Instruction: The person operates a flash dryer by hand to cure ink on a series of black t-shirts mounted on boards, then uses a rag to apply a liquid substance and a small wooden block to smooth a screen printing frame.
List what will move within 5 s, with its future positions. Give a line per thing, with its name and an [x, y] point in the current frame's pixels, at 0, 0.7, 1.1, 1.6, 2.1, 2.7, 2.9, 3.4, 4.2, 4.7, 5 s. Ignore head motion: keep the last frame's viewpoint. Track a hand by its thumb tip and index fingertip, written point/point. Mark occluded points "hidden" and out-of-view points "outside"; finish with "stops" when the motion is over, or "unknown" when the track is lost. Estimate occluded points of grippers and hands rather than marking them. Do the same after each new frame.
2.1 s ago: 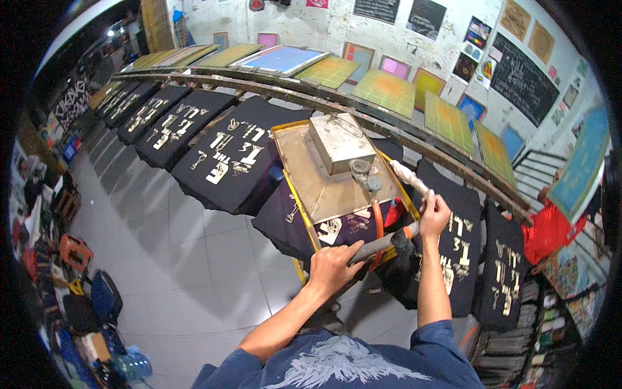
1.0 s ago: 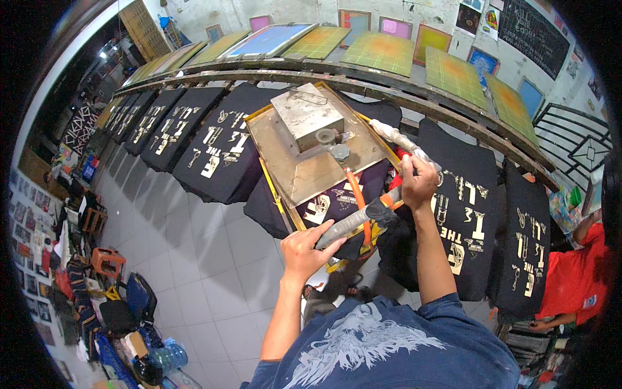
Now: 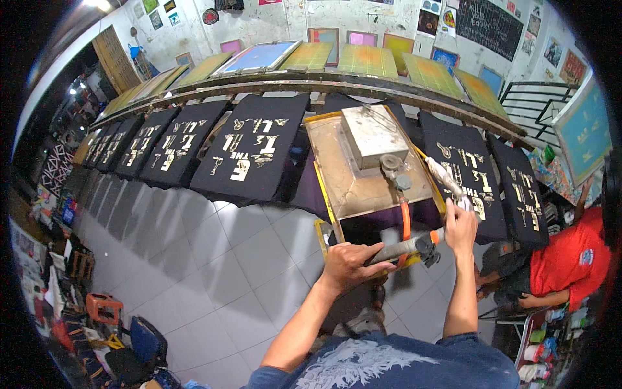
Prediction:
yellow-framed metal flash dryer: [385, 168] [327, 178] [337, 173] [315, 161] [302, 149] [309, 149] [310, 149] [303, 143] [305, 148] stops
left hand: [390, 266]/[377, 248] [247, 225]/[250, 207] [250, 209]/[261, 199] [247, 168]/[259, 164] [252, 145]/[264, 142] [254, 138]/[267, 137] [251, 138]/[264, 137] [255, 131]/[264, 128] [278, 142]/[281, 142] stops
right hand: [447, 201]/[449, 219] [348, 267]/[369, 277] [350, 265]/[358, 288] [287, 244]/[291, 269] [246, 224]/[267, 240] [232, 219]/[255, 224] [225, 215]/[250, 220] [235, 194]/[262, 201] [226, 125]/[241, 130] [232, 125]/[240, 129] [232, 124]/[240, 131]

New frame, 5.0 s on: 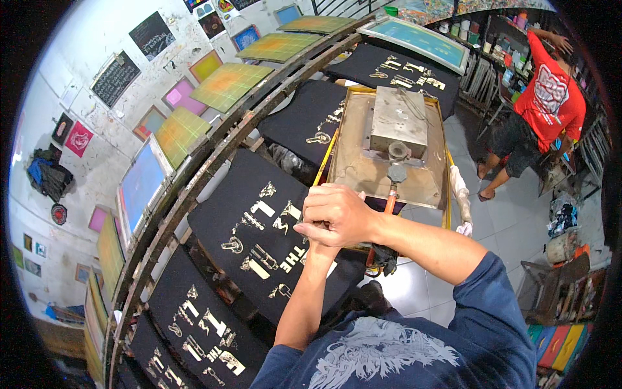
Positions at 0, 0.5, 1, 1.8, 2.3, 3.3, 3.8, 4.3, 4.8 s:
yellow-framed metal flash dryer: [397, 156] [395, 157] [396, 156] [397, 154] [400, 156] [397, 160] [390, 170] stops
left hand: [349, 184]/[342, 186] [345, 184]/[338, 187] [345, 184]/[338, 188] [344, 186]/[337, 191] [345, 192]/[338, 197] [348, 202]/[337, 205] [377, 279]/[337, 269] [374, 271]/[345, 265] [371, 271]/[340, 270]
right hand: [300, 232]/[316, 225] [298, 229]/[316, 224] [299, 232]/[315, 225] [294, 232]/[311, 224] [294, 233]/[308, 223] [435, 247]/[444, 233] [467, 235]/[470, 249] [469, 233]/[470, 245] [467, 234]/[469, 243]

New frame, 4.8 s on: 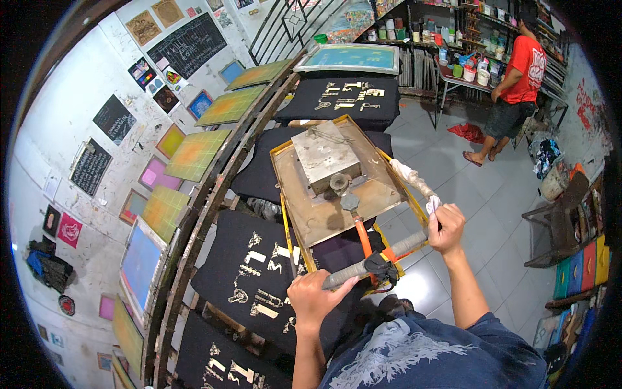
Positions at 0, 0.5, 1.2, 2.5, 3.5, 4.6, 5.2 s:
yellow-framed metal flash dryer: [339, 187] [343, 186] [339, 193] [286, 284] [288, 280] [273, 341] [255, 340]
left hand: [354, 278]/[327, 286] [334, 265]/[321, 280] [325, 261]/[316, 278] [315, 356]/[320, 372] [343, 343]/[346, 359] outside [249, 388]/outside
right hand: [433, 215]/[438, 222] [424, 219]/[434, 226] [418, 216]/[428, 222] [372, 257]/[383, 256] [385, 234]/[394, 232] [376, 383]/[379, 364] [341, 384]/[355, 374]

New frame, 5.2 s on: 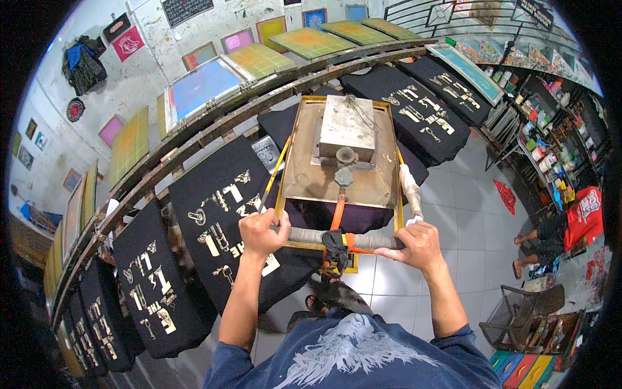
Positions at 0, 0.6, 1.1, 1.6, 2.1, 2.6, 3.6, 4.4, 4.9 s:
yellow-framed metal flash dryer: [344, 160] [338, 138] [333, 129] [334, 119] [336, 120] [345, 121] stops
left hand: [284, 214]/[274, 227] [283, 169]/[274, 179] [277, 161]/[268, 172] [279, 164]/[269, 174] [275, 163]/[266, 173] [260, 162]/[256, 174] [245, 164]/[247, 176] stops
right hand: [378, 251]/[402, 242] [369, 203]/[394, 195] [327, 147]/[330, 132] [329, 134]/[331, 130] [345, 159]/[354, 147] [356, 189]/[368, 192] [352, 204]/[361, 186] [351, 207]/[359, 187] [362, 203]/[366, 182]

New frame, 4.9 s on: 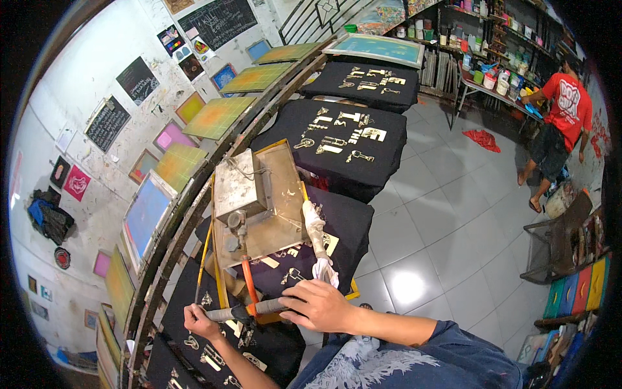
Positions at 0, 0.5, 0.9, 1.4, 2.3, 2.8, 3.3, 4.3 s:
yellow-framed metal flash dryer: [247, 220] [248, 221] [244, 223] [243, 223] [240, 224] [238, 229] [239, 227] [244, 220]
right hand: [284, 316]/[278, 296] outside [296, 357]/[285, 335] [285, 307]/[291, 296] [294, 303]/[295, 296] [293, 301]/[295, 293] [293, 300]/[294, 294] [290, 297]/[290, 294]

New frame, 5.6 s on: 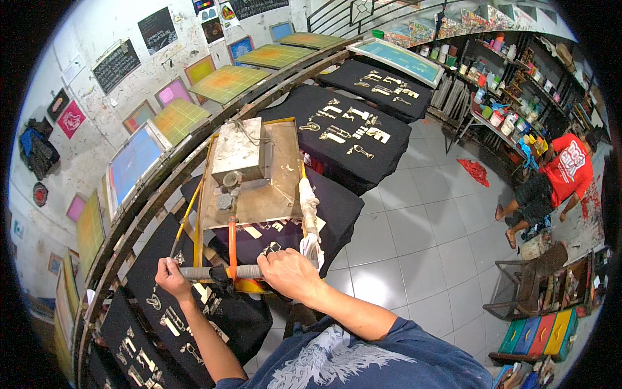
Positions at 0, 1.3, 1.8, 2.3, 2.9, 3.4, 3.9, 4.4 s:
yellow-framed metal flash dryer: [241, 184] [237, 186] [234, 190] [238, 211] [227, 236] [231, 230] [230, 231] [226, 234]
left hand: [166, 257]/[174, 266] [167, 256]/[175, 264] [171, 254]/[177, 260] [201, 282]/[204, 292] [238, 316]/[233, 331] [223, 324]/[222, 345] [221, 326]/[227, 341] [233, 323]/[237, 337]
right hand: [269, 268]/[271, 266] [270, 274]/[271, 264] [271, 264]/[274, 261] [304, 278]/[308, 264] [312, 268]/[316, 260] [300, 279]/[305, 277] [308, 277]/[311, 276] [317, 272]/[319, 268]

